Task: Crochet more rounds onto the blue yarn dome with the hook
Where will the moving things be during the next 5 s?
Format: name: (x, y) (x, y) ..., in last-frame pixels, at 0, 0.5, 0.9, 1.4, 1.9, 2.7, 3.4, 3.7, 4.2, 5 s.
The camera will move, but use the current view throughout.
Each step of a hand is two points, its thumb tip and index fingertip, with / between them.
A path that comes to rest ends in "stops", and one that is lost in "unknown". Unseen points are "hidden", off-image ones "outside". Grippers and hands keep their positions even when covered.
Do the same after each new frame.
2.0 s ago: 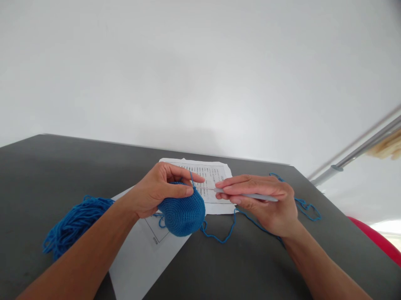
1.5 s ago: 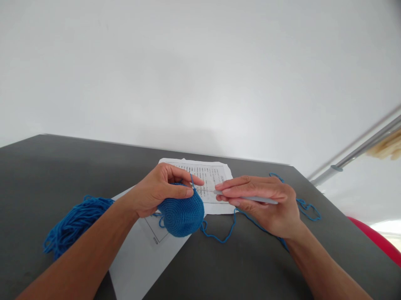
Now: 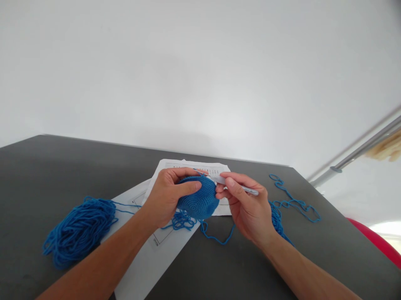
blue crocheted dome: (199, 198) (199, 198) (199, 199) (198, 198) (197, 192) (198, 192) (197, 192) (194, 195) (193, 193) (191, 193)
grey crochet hook: (229, 183) (230, 183) (235, 186) (237, 187) (235, 188) (226, 194) (221, 199) (216, 200) (220, 195) (223, 199)
left hand: (209, 184)/(206, 175) (210, 185)/(206, 167) (209, 186)/(205, 167) (206, 183)/(204, 168) (202, 180)/(202, 165) (204, 182)/(208, 177) (207, 176)/(200, 157) (203, 175)/(200, 156) (203, 174)/(197, 154) (197, 177)/(197, 161)
right hand: (226, 179)/(222, 175) (225, 181)/(222, 174) (226, 185)/(224, 179) (229, 187)/(226, 183) (225, 189)/(222, 182) (214, 192)/(209, 185) (214, 197)/(206, 186) (213, 206)/(203, 190) (219, 202)/(208, 190) (229, 204)/(207, 197)

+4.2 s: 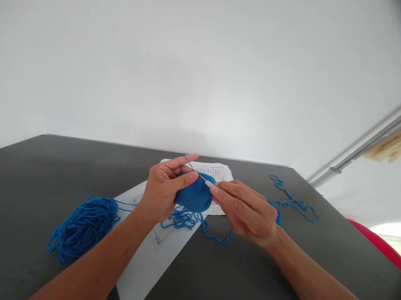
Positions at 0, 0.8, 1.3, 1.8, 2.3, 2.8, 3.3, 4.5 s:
blue crocheted dome: (195, 193) (192, 192) (197, 194) (197, 191) (194, 193) (196, 197) (195, 198) (186, 206)
grey crochet hook: (221, 195) (224, 199) (226, 185) (221, 195) (218, 200) (225, 194) (225, 195) (235, 196)
left hand: (205, 175)/(198, 155) (198, 178)/(199, 162) (202, 178)/(203, 163) (201, 174)/(198, 160) (204, 173)/(201, 155) (204, 175)/(201, 160) (204, 176)/(201, 160) (200, 188)/(203, 177)
right hand: (219, 201)/(209, 190) (229, 203)/(209, 196) (224, 181)/(218, 178) (212, 194)/(205, 181) (209, 205)/(204, 183) (218, 197)/(210, 186) (214, 197)/(210, 184) (227, 198)/(220, 191)

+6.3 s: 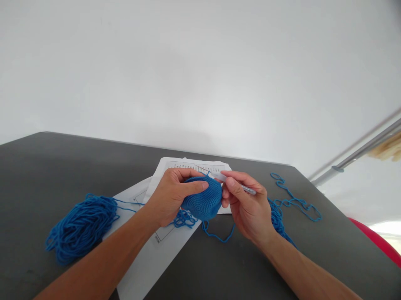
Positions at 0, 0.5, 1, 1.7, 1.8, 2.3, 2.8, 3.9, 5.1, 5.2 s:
blue crocheted dome: (203, 198) (202, 198) (202, 199) (200, 199) (200, 199) (198, 193) (198, 188) (201, 191) (197, 196) (196, 197)
grey crochet hook: (229, 181) (231, 182) (233, 185) (238, 187) (240, 187) (238, 189) (234, 190) (229, 192) (219, 198) (219, 198)
left hand: (215, 184)/(209, 183) (213, 183)/(208, 171) (214, 183)/(208, 164) (212, 186)/(207, 165) (211, 185)/(207, 166) (207, 180)/(205, 164) (203, 176)/(202, 162) (209, 175)/(204, 159) (204, 173)/(203, 153) (204, 174)/(202, 153)
right hand: (228, 179)/(223, 174) (228, 180)/(223, 174) (229, 184)/(224, 177) (233, 187)/(229, 182) (233, 187)/(230, 183) (227, 190)/(223, 185) (226, 190)/(218, 186) (222, 190)/(217, 183) (215, 203)/(204, 200) (216, 205)/(205, 200)

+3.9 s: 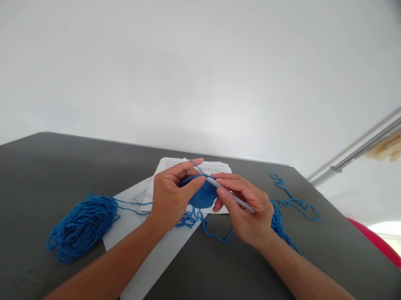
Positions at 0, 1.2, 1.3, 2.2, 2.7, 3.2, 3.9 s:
blue crocheted dome: (200, 192) (196, 198) (196, 198) (192, 193) (192, 198) (191, 201) (196, 196)
grey crochet hook: (227, 193) (217, 199) (218, 200) (224, 199) (236, 200) (238, 204) (226, 187)
left hand: (208, 177)/(204, 161) (203, 175)/(202, 155) (203, 176)/(201, 155) (200, 179)/(197, 157) (202, 185)/(202, 163) (203, 188)/(206, 169) (206, 180)/(205, 161)
right hand: (221, 192)/(216, 184) (214, 204)/(203, 201) (215, 206)/(204, 201) (223, 202)/(211, 197) (229, 201)/(219, 197) (232, 204)/(224, 203) (226, 182)/(216, 179)

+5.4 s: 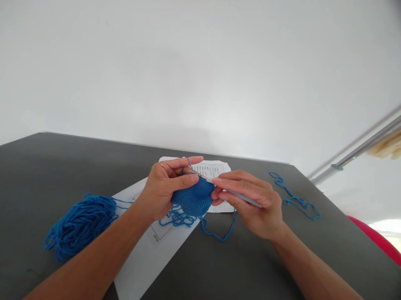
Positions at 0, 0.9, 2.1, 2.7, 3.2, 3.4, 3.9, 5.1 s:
blue crocheted dome: (194, 197) (186, 204) (180, 211) (196, 202) (200, 199) (200, 199) (201, 202) (199, 194)
grey crochet hook: (229, 189) (237, 193) (242, 198) (228, 181) (227, 179) (228, 180) (235, 185) (239, 190)
left hand: (203, 176)/(202, 159) (200, 186)/(203, 169) (195, 195)/(198, 184) (207, 183)/(201, 181) (207, 181)/(203, 177) (207, 181)/(204, 173) (208, 185)/(206, 162) (204, 180)/(202, 162)
right hand: (220, 196)/(212, 183) (228, 196)/(218, 187) (230, 201)/(221, 193) (229, 174)/(221, 175) (230, 174)/(222, 172) (229, 175)/(223, 173) (231, 183)/(225, 178) (230, 190)/(221, 184)

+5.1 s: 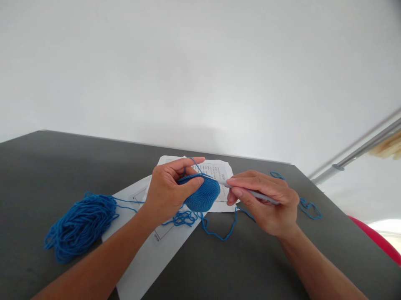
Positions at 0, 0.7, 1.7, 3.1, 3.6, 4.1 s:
blue crocheted dome: (201, 193) (201, 186) (200, 191) (191, 187) (189, 190) (196, 191)
grey crochet hook: (243, 189) (236, 194) (229, 194) (226, 194) (235, 192) (226, 182)
left hand: (207, 178)/(205, 161) (203, 175)/(203, 173) (208, 173)/(202, 156) (199, 172)/(199, 159) (197, 177)/(198, 168) (206, 177)/(205, 162)
right hand: (233, 189)/(225, 183) (225, 191)/(217, 182) (220, 192)/(211, 181) (227, 199)/(210, 188) (226, 193)/(217, 185) (220, 176)/(214, 174)

